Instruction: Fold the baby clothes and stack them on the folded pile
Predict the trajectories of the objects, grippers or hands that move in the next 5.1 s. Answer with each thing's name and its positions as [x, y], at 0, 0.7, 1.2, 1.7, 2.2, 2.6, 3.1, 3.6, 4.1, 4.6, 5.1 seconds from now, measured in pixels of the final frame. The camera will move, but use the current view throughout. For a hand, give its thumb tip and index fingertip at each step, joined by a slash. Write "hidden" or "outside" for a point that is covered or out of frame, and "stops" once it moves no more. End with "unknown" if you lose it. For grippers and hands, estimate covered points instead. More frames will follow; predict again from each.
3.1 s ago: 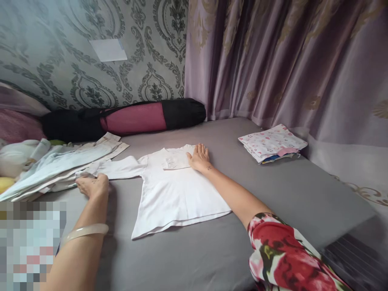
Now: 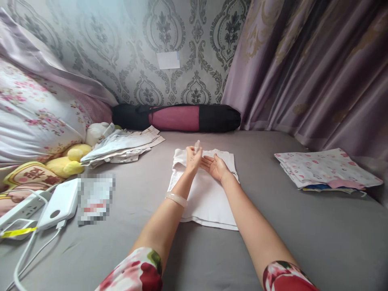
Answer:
left hand: [200, 148]/[196, 148] [192, 159]/[193, 155] [190, 159]/[184, 155] [194, 156]/[190, 152] [199, 160]/[195, 155] [198, 158]/[194, 152] [195, 158]/[189, 154] [193, 158]/[186, 154] [191, 156]/[184, 152] [191, 157]/[184, 153] [203, 163]/[200, 157]
right hand: [215, 153]/[204, 156] [212, 160]/[213, 152] [216, 159]/[220, 152] [214, 158]/[213, 150] [203, 164]/[203, 157] [204, 162]/[205, 153] [205, 162]/[207, 155] [209, 161]/[214, 155] [216, 159]/[222, 153] [218, 159]/[223, 154] [206, 163]/[207, 156]

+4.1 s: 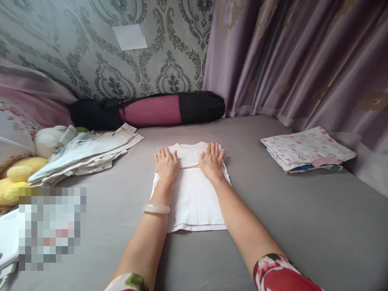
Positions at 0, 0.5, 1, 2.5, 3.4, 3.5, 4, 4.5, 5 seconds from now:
white long-sleeved baby shirt: [191, 184] [191, 184] [192, 183] [190, 183] [191, 180] [190, 178] [190, 171] [191, 162] [191, 159]
left hand: [174, 153]/[167, 149] [175, 154]/[167, 150] [189, 159]/[186, 152] [186, 226]/[191, 222] [161, 216]/[163, 217] [156, 211]/[156, 214] [154, 176]/[154, 177] [158, 155]/[161, 154] [161, 148]/[161, 148]
right hand: [203, 153]/[209, 145] [204, 153]/[210, 146] [193, 159]/[192, 150] [203, 240]/[190, 221] [235, 205]/[223, 205] [234, 201]/[228, 204] [228, 173]/[234, 180] [223, 152]/[222, 154] [219, 146]/[219, 147]

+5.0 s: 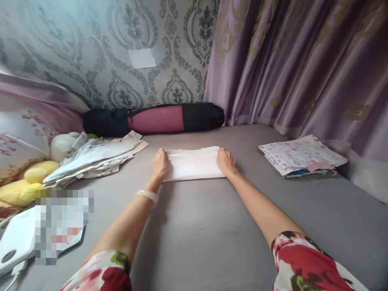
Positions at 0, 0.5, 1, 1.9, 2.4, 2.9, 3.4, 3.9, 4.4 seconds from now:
left hand: [165, 154]/[166, 154] [165, 156]/[165, 155] [159, 155]/[162, 156] [186, 163]/[184, 157] [181, 160]/[175, 156] [173, 162]/[168, 156] [171, 161]/[169, 159] [173, 159]/[167, 154] [176, 161]/[170, 157]
right hand: [219, 152]/[220, 153] [222, 154]/[222, 154] [223, 155]/[222, 154] [190, 163]/[189, 155] [201, 160]/[204, 153] [208, 158]/[213, 152] [210, 157]/[217, 151] [208, 155]/[213, 149] [207, 157]/[214, 151]

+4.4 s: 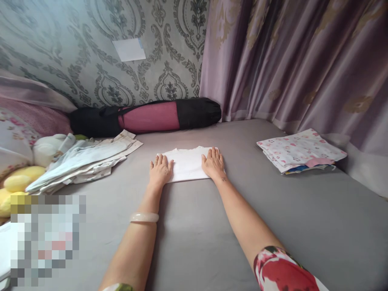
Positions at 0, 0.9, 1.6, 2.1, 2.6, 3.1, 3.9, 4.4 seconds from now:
left hand: [171, 162]/[166, 157] [179, 161]/[175, 155] [185, 164]/[184, 157] [185, 165]/[186, 159] [157, 163]/[158, 161] [155, 164]/[158, 163] [152, 162]/[156, 161] [150, 162]/[153, 161]
right hand: [204, 155]/[211, 149] [196, 158]/[199, 150] [192, 160]/[194, 153] [188, 163]/[187, 156] [179, 160]/[181, 152] [176, 160]/[180, 152] [167, 161]/[172, 153] [160, 164]/[164, 155]

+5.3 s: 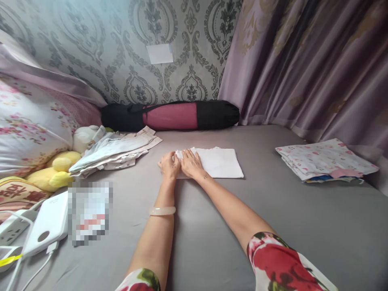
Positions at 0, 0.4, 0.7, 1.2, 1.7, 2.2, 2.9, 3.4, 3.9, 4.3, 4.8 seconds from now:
left hand: [175, 156]/[177, 153] [188, 162]/[192, 161] [192, 161]/[193, 162] [197, 163]/[195, 161] [199, 164]/[196, 157] [200, 164]/[195, 157] [200, 164]/[195, 157] [200, 164]/[194, 156] [200, 158]/[197, 152] [191, 153]/[193, 153] [188, 154]/[187, 151]
right hand: [182, 159]/[182, 151] [195, 159]/[196, 153] [196, 159]/[197, 153] [205, 159]/[206, 153] [212, 159]/[212, 152] [214, 160]/[214, 153] [219, 158]/[222, 153] [224, 157]/[228, 151] [215, 155]/[216, 149] [221, 151]/[216, 149] [223, 152]/[221, 151]

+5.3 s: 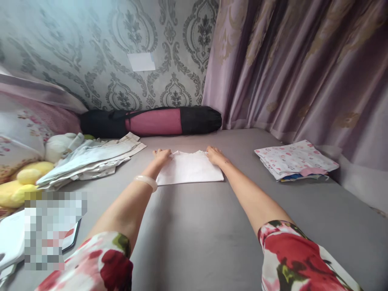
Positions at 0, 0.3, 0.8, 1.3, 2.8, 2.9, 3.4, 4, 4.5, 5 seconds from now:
white long-sleeved baby shirt: [189, 167] [189, 165] [189, 146] [190, 172] [190, 177] stops
left hand: [170, 158]/[171, 156] [167, 156]/[168, 156] [162, 140]/[162, 139] [160, 176]/[164, 176] [190, 173]/[191, 166] [190, 173]/[191, 166] [187, 171]/[184, 165] [174, 172]/[173, 167] [172, 171]/[169, 164] [172, 172]/[168, 165]
right hand: [208, 154]/[206, 151] [211, 153]/[206, 150] [217, 140]/[213, 137] [222, 175]/[216, 174] [193, 174]/[191, 166] [192, 174]/[191, 165] [197, 171]/[197, 163] [206, 169]/[208, 162] [211, 169]/[213, 161] [209, 170]/[213, 162]

